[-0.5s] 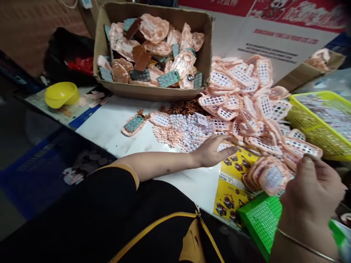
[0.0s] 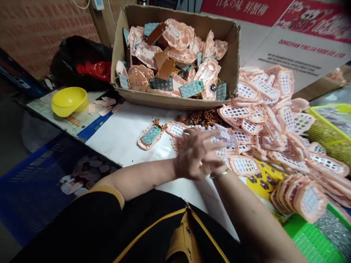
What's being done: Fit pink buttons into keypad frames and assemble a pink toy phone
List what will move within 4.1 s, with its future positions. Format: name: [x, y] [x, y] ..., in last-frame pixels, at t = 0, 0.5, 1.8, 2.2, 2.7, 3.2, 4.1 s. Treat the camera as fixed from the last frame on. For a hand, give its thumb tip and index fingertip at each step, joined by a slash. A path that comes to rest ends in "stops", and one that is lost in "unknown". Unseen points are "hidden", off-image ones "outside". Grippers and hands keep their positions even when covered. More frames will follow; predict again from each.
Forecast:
pink toy phone front shell: [177, 129] [188, 119] [194, 149] [193, 146] [192, 142] [218, 153] [211, 148]
left hand: [219, 163]/[222, 146] [213, 163]/[216, 147] [195, 128]/[215, 145] [199, 130]/[215, 140] [195, 126]/[212, 136] [243, 177]/[239, 146] [203, 124]/[224, 135]
right hand: [188, 132]/[188, 136] [197, 117]/[197, 124] [217, 159]/[216, 150] [227, 153]/[227, 147] [205, 166]/[210, 152] [228, 179]/[223, 171] [228, 176]/[223, 171]

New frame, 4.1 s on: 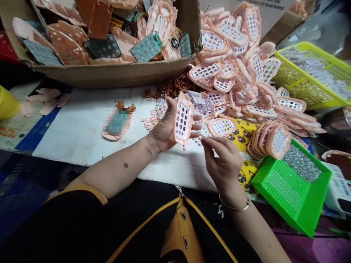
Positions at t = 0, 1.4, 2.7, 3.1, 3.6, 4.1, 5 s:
pink toy phone front shell: [183, 119] [182, 118] [187, 121] [199, 140] [199, 139] [192, 128] [182, 109]
pink toy phone front shell: [222, 127] [222, 127] [222, 127] [222, 127] [222, 127] [222, 127] [238, 121]
white keypad button sheet: hidden [202, 134] [220, 140] [228, 131] [200, 134] [197, 135] [179, 109]
left hand: [165, 91]/[193, 100] [164, 95]/[190, 102] [162, 94]/[193, 103] [183, 109]/[212, 130] [186, 107]/[213, 124] unknown
right hand: [203, 142]/[198, 139] [208, 146]/[213, 132] [224, 138]/[223, 139] [222, 134]/[230, 133] [209, 145]/[199, 144] [187, 158]/[188, 137] [237, 130]/[232, 135]

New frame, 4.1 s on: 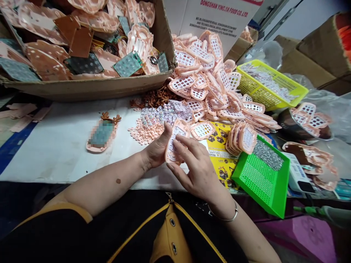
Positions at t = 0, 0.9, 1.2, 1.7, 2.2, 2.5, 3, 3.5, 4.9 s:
pink toy phone front shell: [171, 136] [161, 120] [159, 120] [169, 130] [214, 133] [216, 131] [218, 133] stops
pink toy phone front shell: [202, 131] [214, 126] [187, 93] [150, 114] [150, 114] [150, 114] [153, 113] [168, 100] [163, 121]
white keypad button sheet: [177, 141] [160, 120] [158, 119] [169, 128] [214, 132] [216, 130] [218, 132] stops
right hand: [172, 163]/[170, 143] [214, 134]/[211, 139] [198, 110]/[196, 103] [168, 154]/[166, 144] [214, 140]/[211, 136] [208, 136]/[209, 131] [166, 114]/[159, 111] [184, 121]/[178, 116] [168, 141]/[162, 141]

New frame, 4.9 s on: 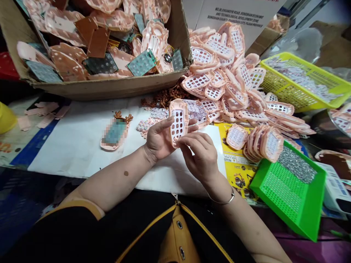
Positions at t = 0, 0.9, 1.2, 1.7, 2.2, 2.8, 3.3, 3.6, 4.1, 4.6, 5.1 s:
pink toy phone front shell: [178, 123] [179, 124] [180, 126] [176, 123] [178, 123] [180, 122] [195, 145] [192, 140] [195, 140] [197, 142] [195, 144]
white keypad button sheet: [197, 139] [197, 139] [197, 139] [197, 139] [197, 139] [206, 138] [206, 143] [202, 143] [226, 137] [199, 135] [192, 139]
left hand: [175, 119]/[189, 117] [174, 118]/[189, 119] [177, 121]/[189, 122] [172, 117]/[188, 116] [174, 120]/[186, 109] [176, 121]/[188, 110] [193, 140]/[201, 141] [185, 129]/[198, 130] [186, 131]/[199, 133] [185, 131]/[200, 134] [185, 133]/[199, 137]
right hand: [181, 143]/[174, 142] [177, 159]/[177, 141] [178, 159]/[179, 140] [173, 161]/[175, 139] [203, 144]/[204, 137] [212, 140]/[209, 136] [212, 138]/[213, 132] [206, 149]/[202, 134] [226, 137]/[228, 130] [209, 145]/[211, 144] [191, 163]/[191, 145]

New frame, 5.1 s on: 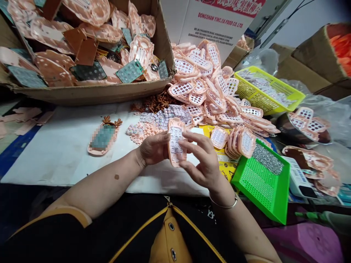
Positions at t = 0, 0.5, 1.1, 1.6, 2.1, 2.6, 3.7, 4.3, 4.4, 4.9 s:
pink toy phone front shell: [177, 142] [217, 130] [218, 133] [217, 134] [218, 134] [217, 135] hidden hidden hidden [217, 137]
pink toy phone front shell: hidden hidden hidden hidden hidden hidden [198, 102] [184, 129] [175, 146] [156, 115]
white keypad button sheet: [177, 140] [217, 128] [219, 133] [217, 133] [218, 133] [217, 133] hidden hidden hidden [217, 136]
left hand: [170, 135]/[184, 138] [175, 132]/[185, 128] [174, 132]/[186, 128] [172, 129]/[183, 126] [170, 127]/[181, 124] [170, 127]/[181, 124] [153, 112]/[159, 113] [168, 117]/[183, 132] [172, 126]/[190, 144] [139, 99]/[166, 103]
right hand: [177, 162]/[176, 145] [214, 138]/[213, 134] [214, 141]/[213, 137] [216, 144]/[215, 142] [220, 144]/[218, 146] [216, 144]/[214, 147] [207, 108]/[205, 99] [196, 128]/[195, 121] [186, 135]/[178, 134] [171, 147]/[176, 151]

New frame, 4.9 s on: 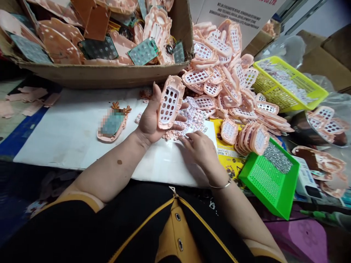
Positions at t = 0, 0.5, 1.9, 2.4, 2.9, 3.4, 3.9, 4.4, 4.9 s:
pink toy phone front shell: [171, 102] [170, 105] [172, 108] [181, 118] [175, 112] [174, 110] [178, 115] [176, 112] [183, 120]
white keypad button sheet: [200, 132] [200, 132] [200, 132] [200, 132] [200, 132] [200, 133] [214, 140] [196, 162] [217, 140]
left hand: [155, 83]/[183, 90] [158, 87]/[179, 92] [160, 89]/[178, 93] [175, 99]/[190, 104] [163, 92]/[184, 98] [162, 90]/[182, 97] [171, 98]/[188, 102] [163, 93]/[181, 95] [177, 101]/[191, 105]
right hand: [181, 138]/[185, 143] [188, 142]/[187, 142] [191, 147]/[184, 144] [178, 146]/[176, 137] [208, 143]/[205, 141] [196, 141]/[198, 137] [211, 138]/[208, 139] [189, 158]/[197, 160] [227, 140]/[221, 141]

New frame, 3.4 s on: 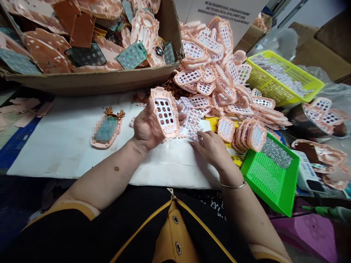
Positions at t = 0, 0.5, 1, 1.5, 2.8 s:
pink toy phone front shell: [165, 113] [169, 117] [168, 114] [175, 122] [182, 129]
white keypad button sheet: [195, 134] [206, 141] [190, 164] [209, 142] [183, 126]
left hand: [150, 94]/[172, 99] [160, 101]/[179, 104] [153, 97]/[172, 97] [167, 104]/[183, 106] [172, 113]/[191, 121]
right hand: [193, 141]/[194, 137] [205, 139]/[203, 139] [186, 160]/[194, 161] [221, 139]/[215, 140] [183, 151]/[174, 139]

